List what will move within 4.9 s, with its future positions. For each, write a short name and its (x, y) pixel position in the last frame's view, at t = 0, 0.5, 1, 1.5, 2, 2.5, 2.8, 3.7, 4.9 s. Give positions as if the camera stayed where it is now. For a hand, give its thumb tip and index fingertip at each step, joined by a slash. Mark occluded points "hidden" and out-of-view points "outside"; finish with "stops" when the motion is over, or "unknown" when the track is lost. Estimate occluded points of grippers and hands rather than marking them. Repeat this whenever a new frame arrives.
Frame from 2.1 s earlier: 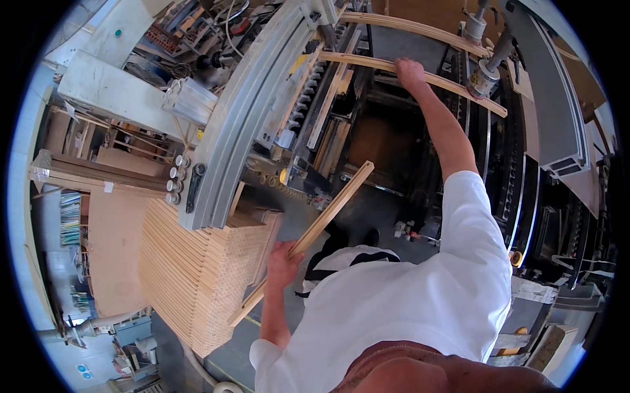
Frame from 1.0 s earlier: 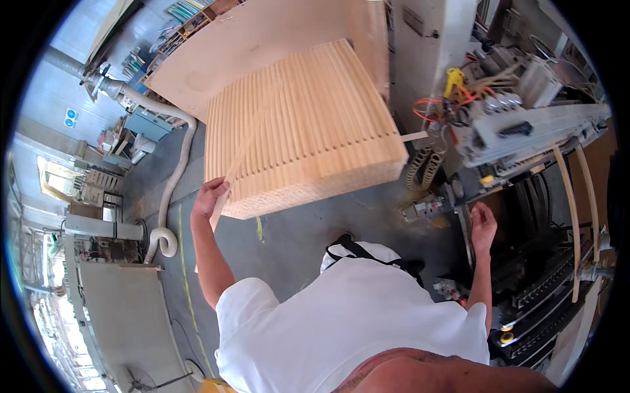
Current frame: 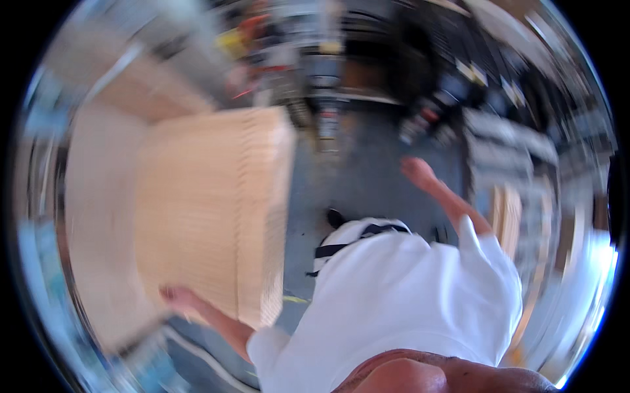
curved wooden slat: outside outside outside outside (400, 5) (401, 56) (399, 59) (338, 156) (197, 310)
curved wooden slat: hidden (487, 254) (485, 254) (503, 207) (489, 66) (406, 3) outside outside hidden
left hand: (171, 285)/(165, 285) (362, 161)/(360, 153) (410, 151)/(410, 149) (391, 24)/(387, 17) (398, 12)/(396, 5) (421, 69)/(418, 61) (392, 77)/(383, 67) (342, 179)/(330, 179) (190, 303)/(188, 306)
right hand: (403, 171)/(402, 164) (479, 247)/(487, 240) (481, 258)/(485, 255) (498, 216)/(507, 207) (492, 84)/(491, 65) (397, 7)/outside outside outside (379, 142)/(379, 138)

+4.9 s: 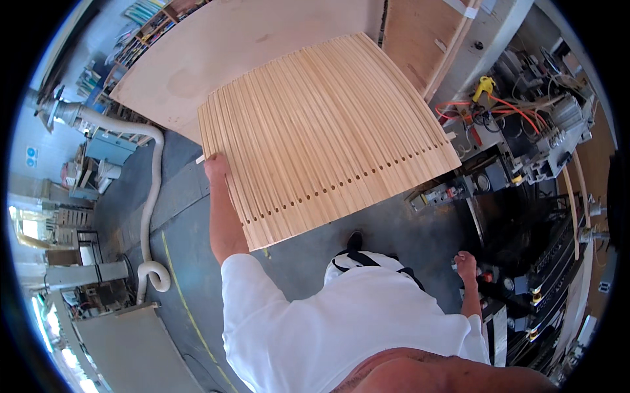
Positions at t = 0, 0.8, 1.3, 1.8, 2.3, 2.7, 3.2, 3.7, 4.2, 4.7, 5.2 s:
curved wooden slat: hidden (571, 200) (571, 200) (571, 200) (561, 217) (529, 249) (521, 246) (478, 227) (417, 238) (214, 195) (207, 166)
curved wooden slat: hidden hidden (393, 377) (421, 374) (534, 316) (570, 241) (573, 204) stops
left hand: (221, 154)/(215, 152) (457, 239)/(460, 234) (482, 278)/(484, 274) (552, 212)/(555, 208) (555, 212)/(561, 209) (526, 266)/(531, 262) (513, 247)/(516, 235) (475, 236)/(473, 224) (409, 259)/(401, 255) (215, 200)/(212, 196) (212, 159)/(211, 164)
right hand: (458, 256)/(460, 253) (420, 365)/(429, 369) (398, 375)/(407, 379) (427, 373)/(438, 374) (534, 318)/(547, 311) (563, 232)/(569, 216) (563, 185)/(564, 182) (562, 181)/(563, 178) (567, 176)/(572, 174) (496, 190)/(494, 187) (458, 253)/(459, 250)

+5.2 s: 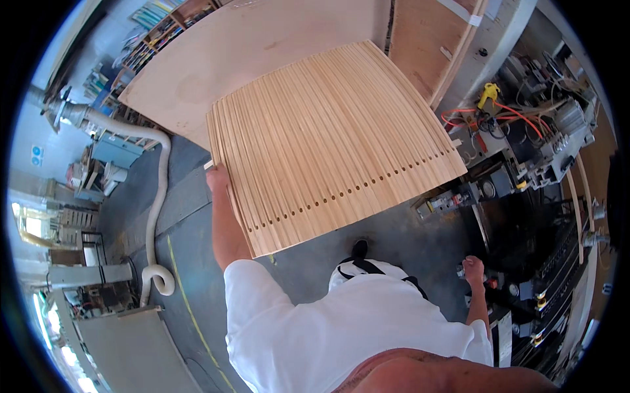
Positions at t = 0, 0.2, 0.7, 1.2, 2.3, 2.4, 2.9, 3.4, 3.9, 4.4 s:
curved wooden slat: (578, 214) (578, 214) (578, 214) (578, 214) (578, 219) (575, 232) (550, 255) (529, 243) (493, 245) (377, 240)
curved wooden slat: hidden hidden hidden (398, 392) (519, 344) (537, 326) (569, 231) (573, 204) stops
left hand: (223, 162)/(223, 167) (225, 155)/(223, 160) (435, 198)/(437, 190) (483, 293)/(485, 289) (567, 212)/(573, 207) (562, 227)/(566, 224) (533, 271)/(537, 265) (505, 251)/(507, 237) (472, 254)/(465, 245) (359, 261)/(353, 256)
right hand: (465, 261)/(466, 258) (464, 280)/(465, 283) (435, 354)/(444, 357) (394, 390)/outside (520, 347)/(534, 341) (537, 332)/(550, 323) (568, 226)/(572, 213) (570, 199)/(572, 197) (569, 198)/(572, 195) (564, 184)/(567, 181)

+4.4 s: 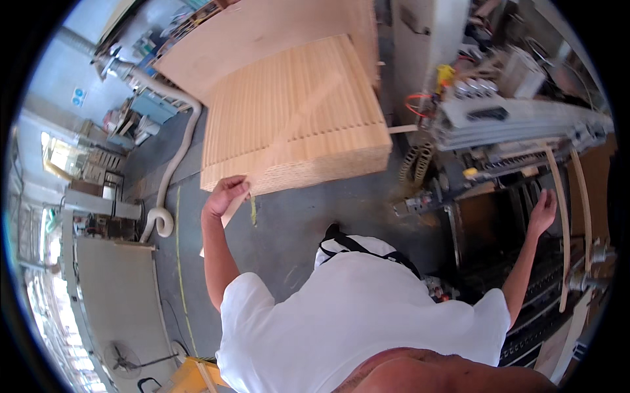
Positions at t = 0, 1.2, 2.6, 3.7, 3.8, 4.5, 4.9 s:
curved wooden slat: (565, 226) (565, 226) (565, 226) (483, 268) (484, 264) (445, 236) (404, 222)
curved wooden slat: hidden hidden (315, 368) (550, 272) (551, 264) (564, 230) (563, 230)
left hand: (247, 184)/(251, 184) (223, 103)/(221, 99) (444, 286)/(449, 284) (473, 293)/(482, 289) (472, 291)/(480, 287) (424, 239)/(429, 227) (389, 229)/(390, 218)
right hand: (545, 191)/(551, 189) (377, 305)/(385, 306) (309, 368)/(310, 373) (547, 257)/(555, 255) (549, 248)/(556, 246) (558, 214)/(563, 214) (559, 215)/(563, 214)

